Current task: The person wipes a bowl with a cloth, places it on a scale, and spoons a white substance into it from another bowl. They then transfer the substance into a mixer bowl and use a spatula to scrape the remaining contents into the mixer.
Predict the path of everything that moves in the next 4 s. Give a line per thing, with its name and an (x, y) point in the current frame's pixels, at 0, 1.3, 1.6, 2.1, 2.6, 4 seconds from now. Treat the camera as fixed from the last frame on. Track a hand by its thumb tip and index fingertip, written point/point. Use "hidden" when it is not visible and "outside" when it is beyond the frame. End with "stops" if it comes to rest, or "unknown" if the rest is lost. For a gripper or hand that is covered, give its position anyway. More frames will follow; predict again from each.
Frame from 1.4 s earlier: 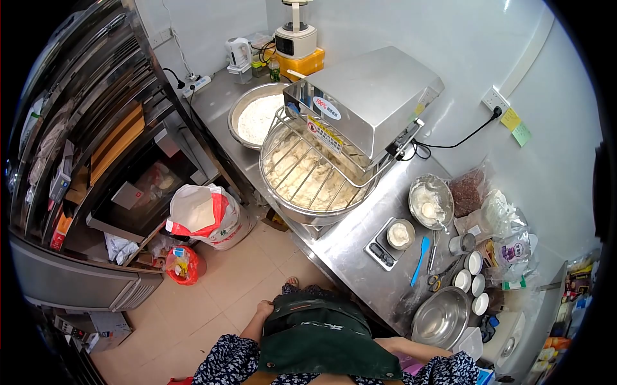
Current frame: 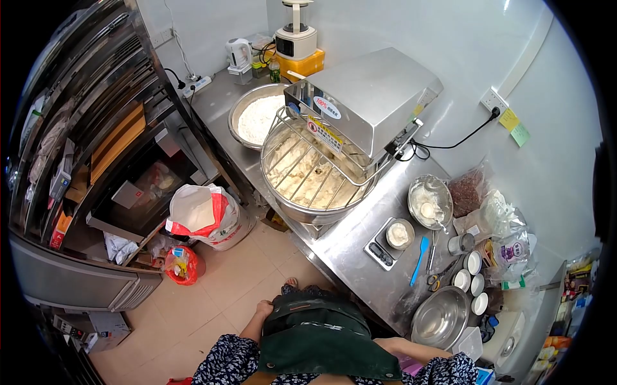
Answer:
right hand: (367, 363)/(362, 357) (370, 360)/(367, 354) (370, 359)/(367, 354) (371, 360)/(366, 353) (368, 361)/(364, 355) (364, 270)/(363, 267)

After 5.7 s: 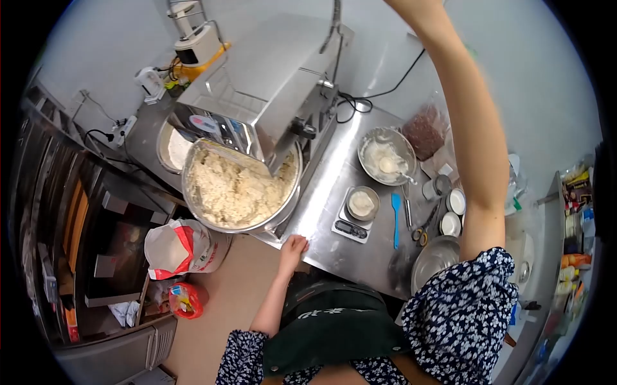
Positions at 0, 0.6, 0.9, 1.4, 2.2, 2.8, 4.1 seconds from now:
wire mixer guard: hidden (205, 120) (239, 168) (190, 167) (346, 62) stops
small steel bowl: (362, 203) (362, 203) (362, 203) (362, 203) (362, 203) (362, 203) (236, 228)
blue spatula: (396, 218) (396, 218) (396, 218) (396, 218) (396, 218) (399, 209) (312, 225)

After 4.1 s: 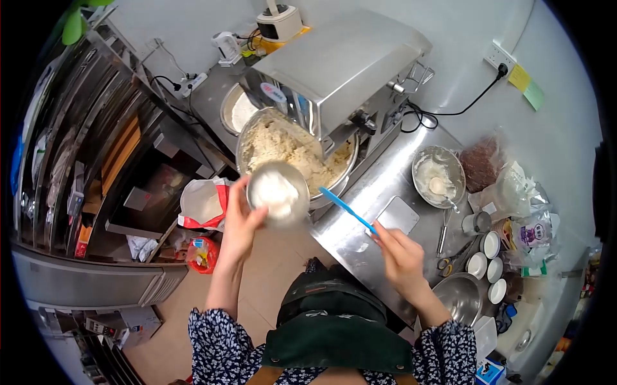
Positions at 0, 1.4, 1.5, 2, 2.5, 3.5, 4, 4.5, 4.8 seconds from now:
small steel bowl: (278, 194) (285, 161) (279, 162) (255, 161) (250, 158) (244, 134) (243, 143) (250, 152) (256, 153)
blue spatula: (349, 211) (323, 177) (324, 178) (295, 188) (242, 203) (253, 139) (227, 167) (244, 171) (258, 170)
left hand: (272, 208)/(254, 178) (282, 163)/(265, 150) (274, 164)/(257, 151) (248, 165)/(235, 153) (242, 163)/(231, 150) (245, 131)/(232, 124) (236, 147)/(229, 130) (249, 160)/(237, 137) (258, 167)/(247, 138)
right hand: (382, 242)/(376, 222) (347, 193)/(346, 174) (349, 188)/(346, 169) (336, 196)/(337, 197) (303, 214)/(291, 192) (291, 160)/(293, 158) (299, 194)/(289, 170) (288, 196)/(283, 175) (294, 194)/(292, 177)

